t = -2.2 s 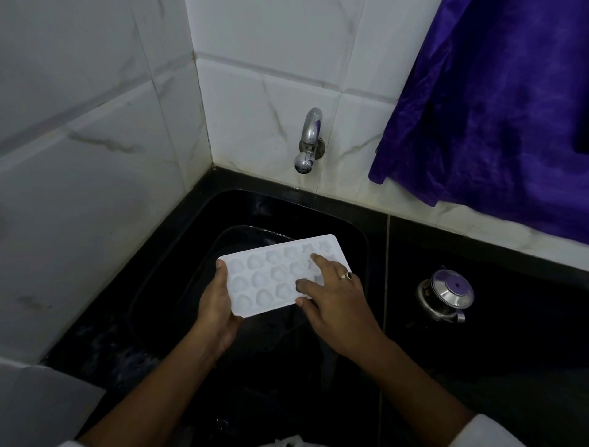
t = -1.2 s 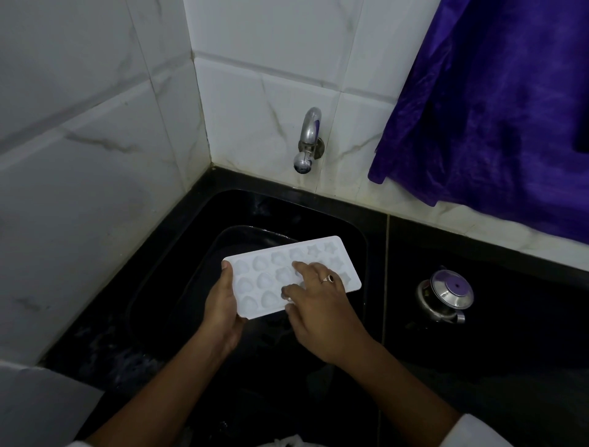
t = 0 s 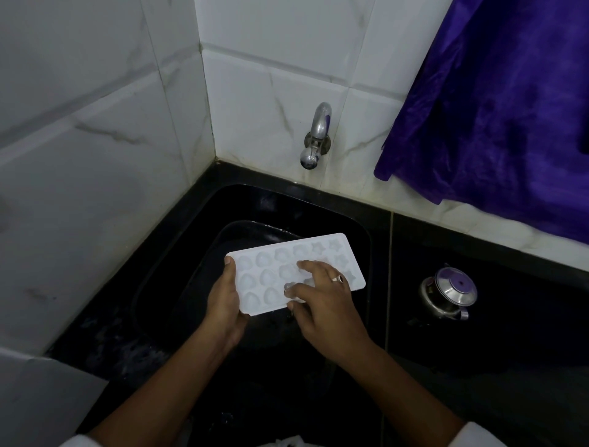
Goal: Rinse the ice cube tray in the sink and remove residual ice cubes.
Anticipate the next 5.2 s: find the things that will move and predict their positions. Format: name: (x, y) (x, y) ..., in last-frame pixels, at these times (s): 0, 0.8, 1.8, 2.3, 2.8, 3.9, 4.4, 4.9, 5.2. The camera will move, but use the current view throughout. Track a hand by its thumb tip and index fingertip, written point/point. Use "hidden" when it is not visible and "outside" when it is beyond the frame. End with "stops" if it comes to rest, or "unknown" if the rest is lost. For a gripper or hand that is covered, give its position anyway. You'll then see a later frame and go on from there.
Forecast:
left hand: (228, 257)/(259, 265) (226, 253)/(255, 262) (219, 256)/(251, 263) (225, 256)/(256, 265) (236, 256)/(265, 264) (237, 256)/(265, 266) (235, 256)/(263, 266) (233, 251)/(261, 262) (226, 241)/(255, 255)
right hand: (293, 301)/(286, 293) (288, 298)/(289, 290) (280, 299)/(280, 292) (286, 299)/(285, 291) (275, 308)/(275, 301) (277, 309)/(275, 303) (275, 310)/(273, 301) (270, 305)/(271, 296) (263, 294)/(259, 286)

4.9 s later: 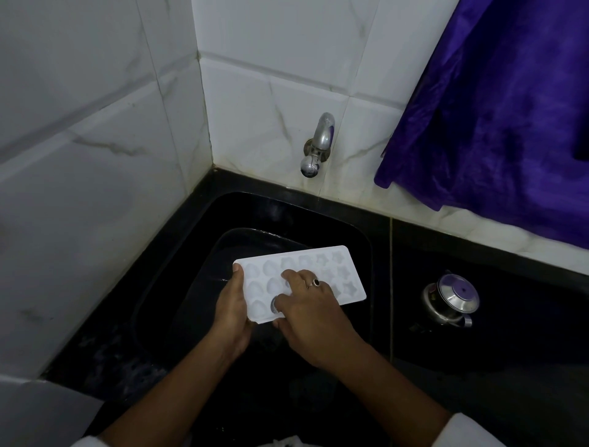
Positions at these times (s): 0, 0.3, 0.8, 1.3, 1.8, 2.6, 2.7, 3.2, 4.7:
white ice cube tray: (298, 283) (293, 274) (284, 265) (282, 258) (278, 263) (277, 266) (277, 267) (279, 269) (281, 237)
left hand: (237, 263)/(264, 273) (230, 253)/(259, 266) (222, 241)/(251, 253) (223, 234)/(253, 251) (219, 237)/(248, 253) (220, 241)/(249, 260) (221, 242)/(248, 260) (221, 242)/(250, 260) (222, 202)/(250, 223)
right hand: (276, 318)/(276, 309) (268, 308)/(264, 299) (258, 296)/(254, 284) (231, 285)/(233, 285) (227, 289)/(231, 284) (228, 294)/(226, 291) (229, 296)/(228, 292) (229, 291)/(231, 280) (346, 215)/(325, 233)

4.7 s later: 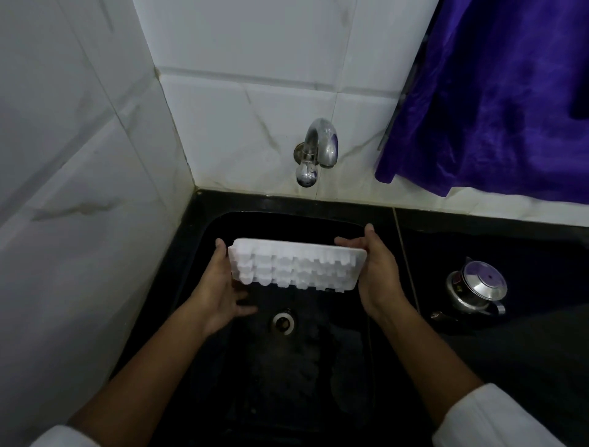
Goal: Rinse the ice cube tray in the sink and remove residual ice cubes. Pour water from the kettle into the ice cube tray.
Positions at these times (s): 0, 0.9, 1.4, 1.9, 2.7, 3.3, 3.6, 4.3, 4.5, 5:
white ice cube tray: (296, 264) (283, 274) (292, 259) (312, 256) (329, 247) (339, 239) (344, 243) (329, 238) (349, 225) (308, 252)
left hand: (223, 239)/(257, 251) (223, 264)/(240, 262) (236, 262)/(249, 260) (255, 249)/(280, 250) (276, 240)/(300, 249) (280, 223)/(308, 235) (285, 223)/(312, 237) (269, 220)/(300, 228) (290, 209)/(316, 218) (268, 229)/(281, 232)
right hand: (362, 228)/(344, 252) (297, 168)/(300, 175) (333, 206)/(328, 222) (350, 222)/(345, 229) (305, 256)/(300, 237) (296, 249)/(294, 230) (301, 249)/(299, 231) (381, 223)/(390, 209) (405, 216)/(408, 196) (323, 232)/(346, 230)

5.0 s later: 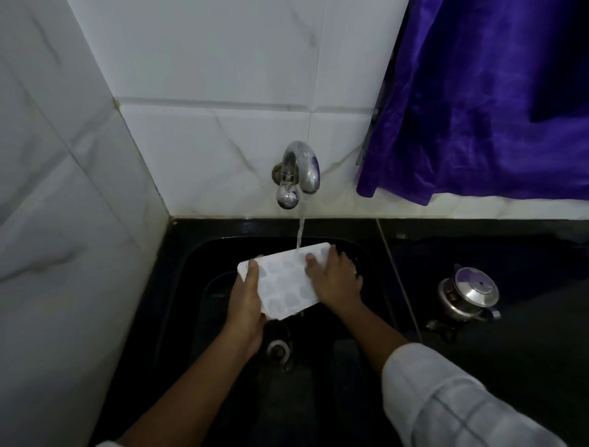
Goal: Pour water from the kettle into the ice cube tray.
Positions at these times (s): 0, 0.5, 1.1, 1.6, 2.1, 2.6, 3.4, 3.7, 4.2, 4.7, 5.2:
white ice cube tray: (297, 279) (290, 295) (293, 288) (284, 282) (288, 280) (294, 281) (312, 279) (318, 299) (319, 313) (321, 307) (305, 290)
left hand: (253, 259)/(266, 260) (245, 273)/(264, 276) (256, 264)/(272, 267) (259, 263)/(273, 265) (269, 261)/(279, 261) (269, 267)/(280, 264) (263, 244)/(282, 255) (292, 240)/(300, 252) (294, 257)/(299, 265) (295, 251)/(308, 250) (283, 238)/(295, 257)
right hand: (310, 254)/(333, 249) (294, 257)/(321, 255) (270, 261)/(295, 255) (261, 268)/(274, 260) (277, 255)/(289, 253) (288, 251)/(297, 257) (309, 254)/(320, 235) (321, 256)/(327, 277) (334, 272)/(333, 290) (336, 266)/(336, 284) (298, 253)/(293, 251)

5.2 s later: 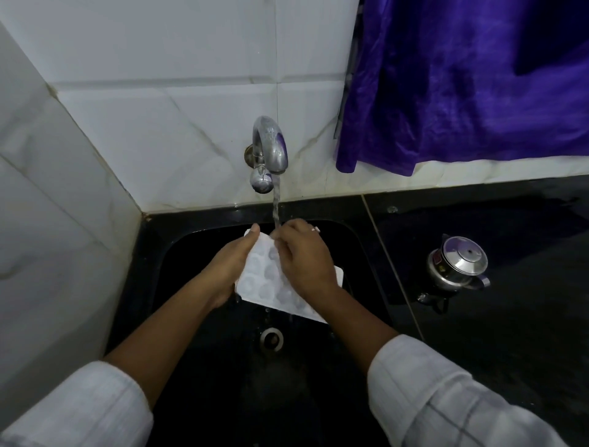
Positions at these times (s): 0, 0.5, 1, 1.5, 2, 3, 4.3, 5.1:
white ice cube tray: (289, 277) (284, 284) (283, 281) (272, 287) (245, 263) (256, 262) (253, 248) (258, 264)
left hand: (260, 225)/(276, 244) (241, 238)/(264, 247) (230, 238)/(255, 245) (219, 246)/(246, 252) (175, 257)/(207, 256) (204, 254)/(223, 249) (202, 249)/(223, 249) (211, 254)/(235, 253)
right hand: (279, 239)/(274, 238) (290, 247)/(292, 256) (296, 244)/(296, 249) (300, 249)/(299, 254) (309, 242)/(300, 241) (308, 251)/(305, 245) (273, 271)/(279, 253) (285, 242)/(314, 231)

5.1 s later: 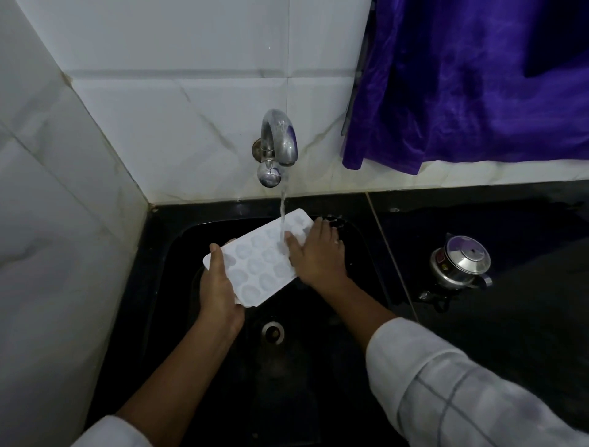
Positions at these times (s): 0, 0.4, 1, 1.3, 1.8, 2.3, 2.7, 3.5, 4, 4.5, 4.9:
white ice cube tray: (263, 256) (267, 253) (270, 258) (269, 258) (265, 250) (270, 261) (273, 266) (278, 267) (277, 280) (263, 274) (255, 267)
left hand: (218, 244)/(241, 245) (225, 239)/(242, 237) (222, 241)/(241, 240) (218, 241)/(240, 239) (217, 240)/(241, 238) (227, 239)/(246, 242) (228, 247)/(255, 253) (226, 250)/(262, 249) (225, 254)/(254, 252) (190, 250)/(225, 252) (197, 264)/(211, 273)
right hand: (290, 236)/(319, 226) (272, 267)/(296, 247) (265, 290)/(270, 296) (299, 268)/(303, 271) (262, 292)/(266, 260) (275, 275)/(286, 250) (270, 272)/(281, 250) (238, 274)/(243, 247) (274, 255)/(297, 238) (310, 236)/(303, 242) (295, 227)/(289, 236)

